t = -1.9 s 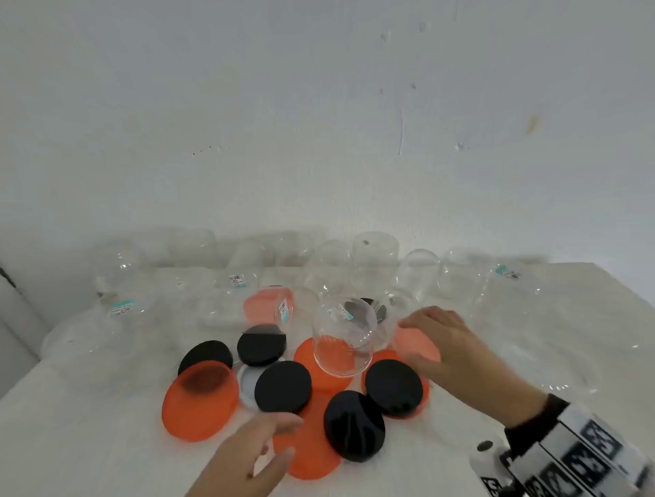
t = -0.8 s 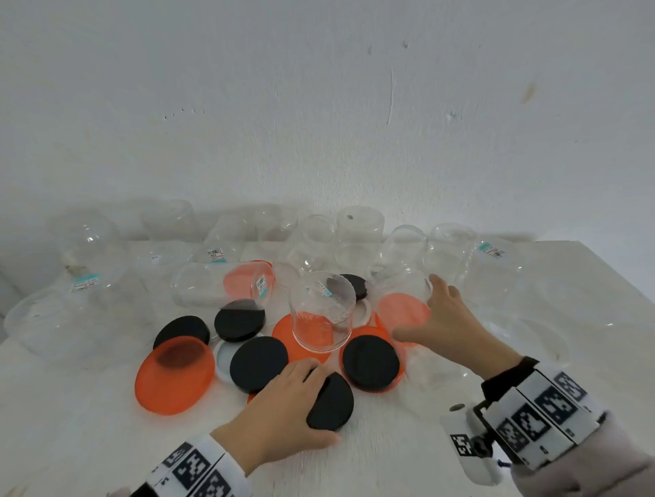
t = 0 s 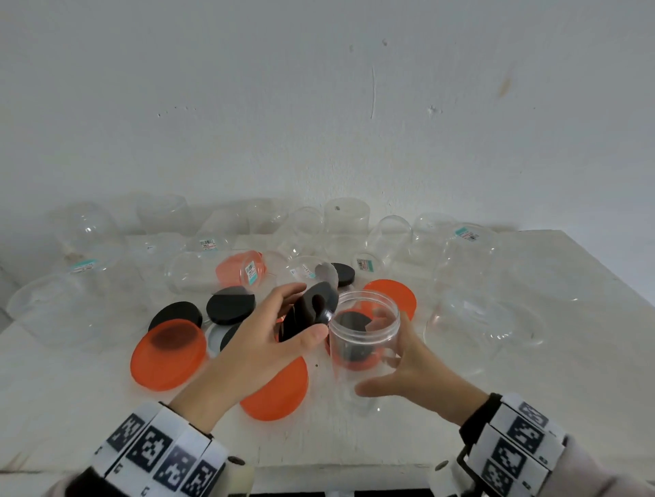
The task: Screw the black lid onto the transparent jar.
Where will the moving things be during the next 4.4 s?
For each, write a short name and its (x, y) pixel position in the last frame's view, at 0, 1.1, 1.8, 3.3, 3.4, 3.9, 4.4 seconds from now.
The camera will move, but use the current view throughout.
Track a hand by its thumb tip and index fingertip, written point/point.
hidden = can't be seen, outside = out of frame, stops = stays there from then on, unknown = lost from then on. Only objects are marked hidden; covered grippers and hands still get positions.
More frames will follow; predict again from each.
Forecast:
black lid: (308, 313) (375, 328) (373, 325) (367, 319) stops
tall transparent jar: (363, 351) (371, 374) (364, 372) (359, 364) stops
left hand: (325, 328)/(311, 281) (395, 367)/(378, 283) (385, 394)/(362, 309) (382, 375)/(357, 299) stops
right hand: (355, 391)/(366, 316) (353, 399)/(363, 311) (371, 339)/(352, 274) (362, 352)/(331, 295) (370, 354)/(325, 300) (358, 353)/(338, 296) (344, 349)/(356, 302)

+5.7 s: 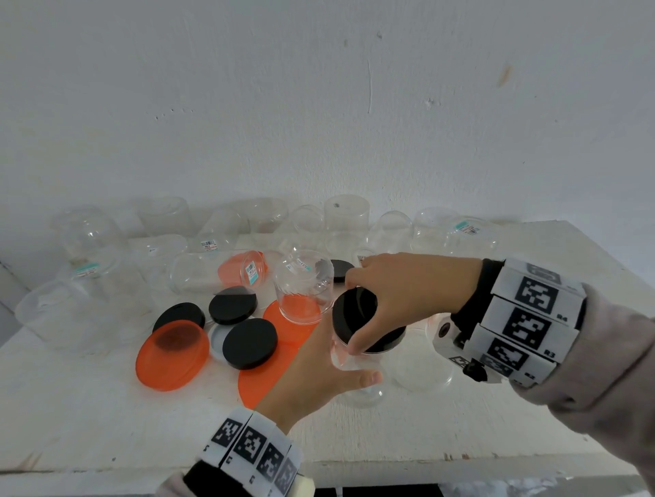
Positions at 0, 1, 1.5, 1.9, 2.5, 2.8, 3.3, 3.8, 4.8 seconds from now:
right hand: (345, 348)/(347, 299) (358, 360)/(337, 302) (344, 357)/(350, 306) (363, 361)/(325, 305) (347, 355)/(328, 304) (347, 357)/(339, 305) (345, 360)/(347, 305) (346, 360)/(353, 304) (344, 359)/(332, 299)

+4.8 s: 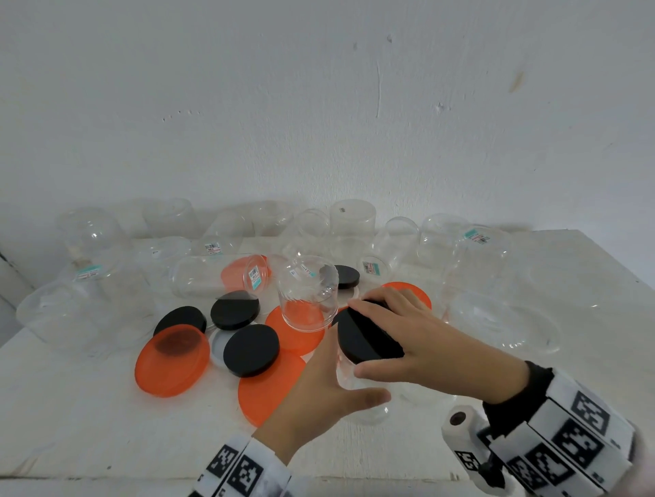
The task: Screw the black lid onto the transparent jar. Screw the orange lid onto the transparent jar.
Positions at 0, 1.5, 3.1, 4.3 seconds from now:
black lid: (370, 333) (593, 202) (583, 198) (583, 198)
tall transparent jar: (365, 379) (571, 219) (569, 230) (569, 230)
orange lid: (271, 388) (271, 388) (277, 392) (304, 337)
wide transparent jar: (481, 326) (481, 326) (481, 326) (383, 340)
left hand: (389, 392)/(364, 314) (304, 428)/(317, 349) (280, 433)/(311, 350) (317, 341)/(315, 285)
right hand: (349, 371)/(336, 308) (568, 229)/(602, 189) (500, 256)/(500, 243) (395, 371)/(393, 326)

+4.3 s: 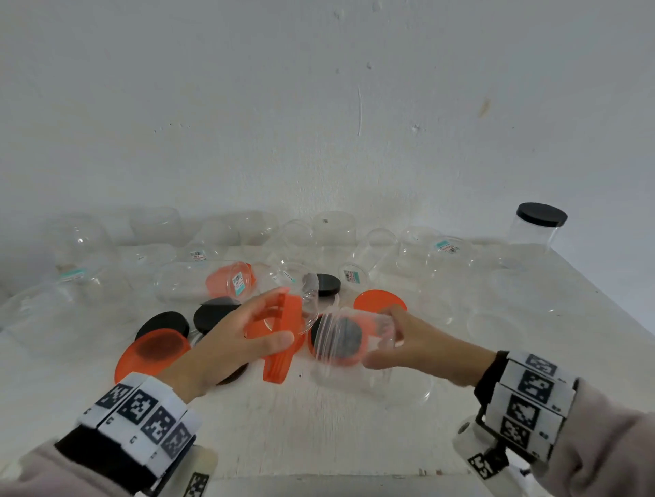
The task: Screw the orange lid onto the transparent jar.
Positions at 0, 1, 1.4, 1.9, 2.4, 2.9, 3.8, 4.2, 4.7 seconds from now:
orange lid: (280, 336) (285, 338) (306, 345) (330, 350) (346, 344) (335, 347) (333, 353) stops
wide transparent jar: (354, 339) (324, 374) (336, 371) (338, 377) (349, 371) (342, 374) (328, 380) stops
left hand: (291, 338)/(292, 288) (301, 337)/(295, 292) (328, 356)/(316, 297) (356, 380)/(333, 305) (372, 372)/(348, 298) unknown
right hand: (363, 367)/(366, 328) (329, 393)/(335, 352) (342, 419)/(333, 339) (338, 405)/(330, 331) (348, 396)/(348, 322) (338, 394)/(327, 301) (317, 385)/(301, 319) (323, 380)/(288, 328) (326, 386)/(286, 330)

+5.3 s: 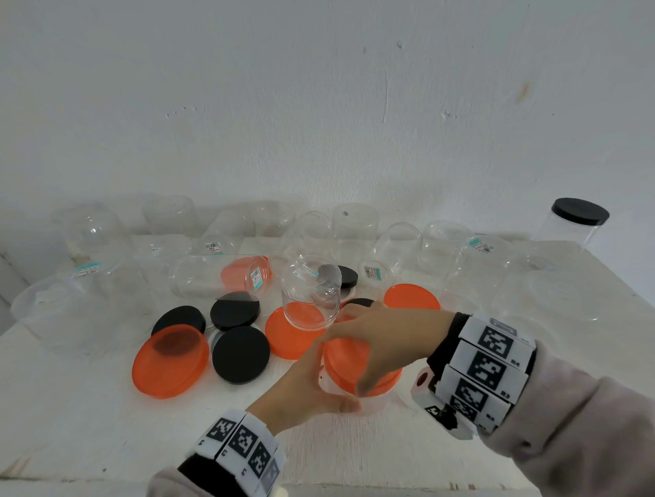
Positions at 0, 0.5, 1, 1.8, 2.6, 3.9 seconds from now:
right hand: (351, 392)/(310, 341) (366, 397)/(323, 333) (366, 400)/(315, 323) (340, 391)/(327, 323) (357, 401)/(319, 327) (346, 396)/(315, 333)

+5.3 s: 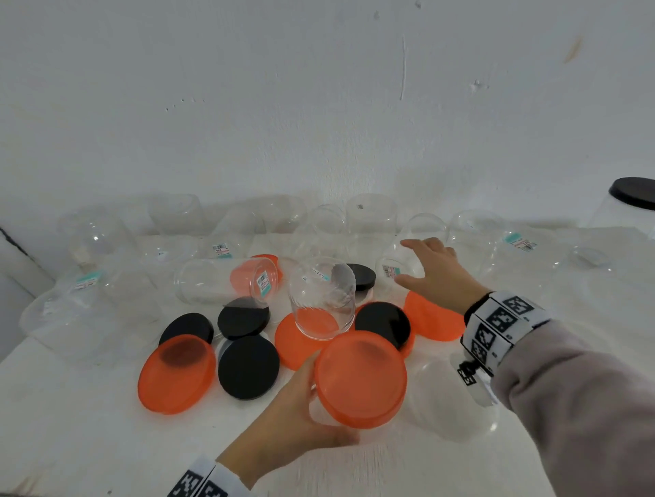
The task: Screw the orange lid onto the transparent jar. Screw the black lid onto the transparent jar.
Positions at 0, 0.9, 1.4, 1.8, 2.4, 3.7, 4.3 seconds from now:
orange lid: (360, 378) (359, 376) (376, 366) (430, 299) (419, 236) (423, 245) (423, 245)
wide transparent jar: (351, 405) (350, 402) (369, 390) (426, 334) (412, 263) (416, 275) (416, 275)
tall transparent jar with label: (411, 249) (411, 246) (429, 263) (494, 229) (564, 237) (513, 288) (492, 345)
black lid: (383, 325) (383, 325) (383, 325) (383, 325) (383, 325) (391, 333) (368, 325)
left hand: (366, 443)/(339, 342) (364, 438)/(340, 341) (388, 427)/(353, 339) (444, 352)/(419, 302) (428, 265)/(378, 241) (412, 341)/(392, 301) (393, 307)/(383, 294)
right hand: (396, 277)/(402, 241) (394, 238)/(430, 228) (426, 243)/(425, 251) (512, 202)/(486, 213) (571, 223)/(524, 240) (521, 270)/(479, 286) (493, 383)/(463, 326)

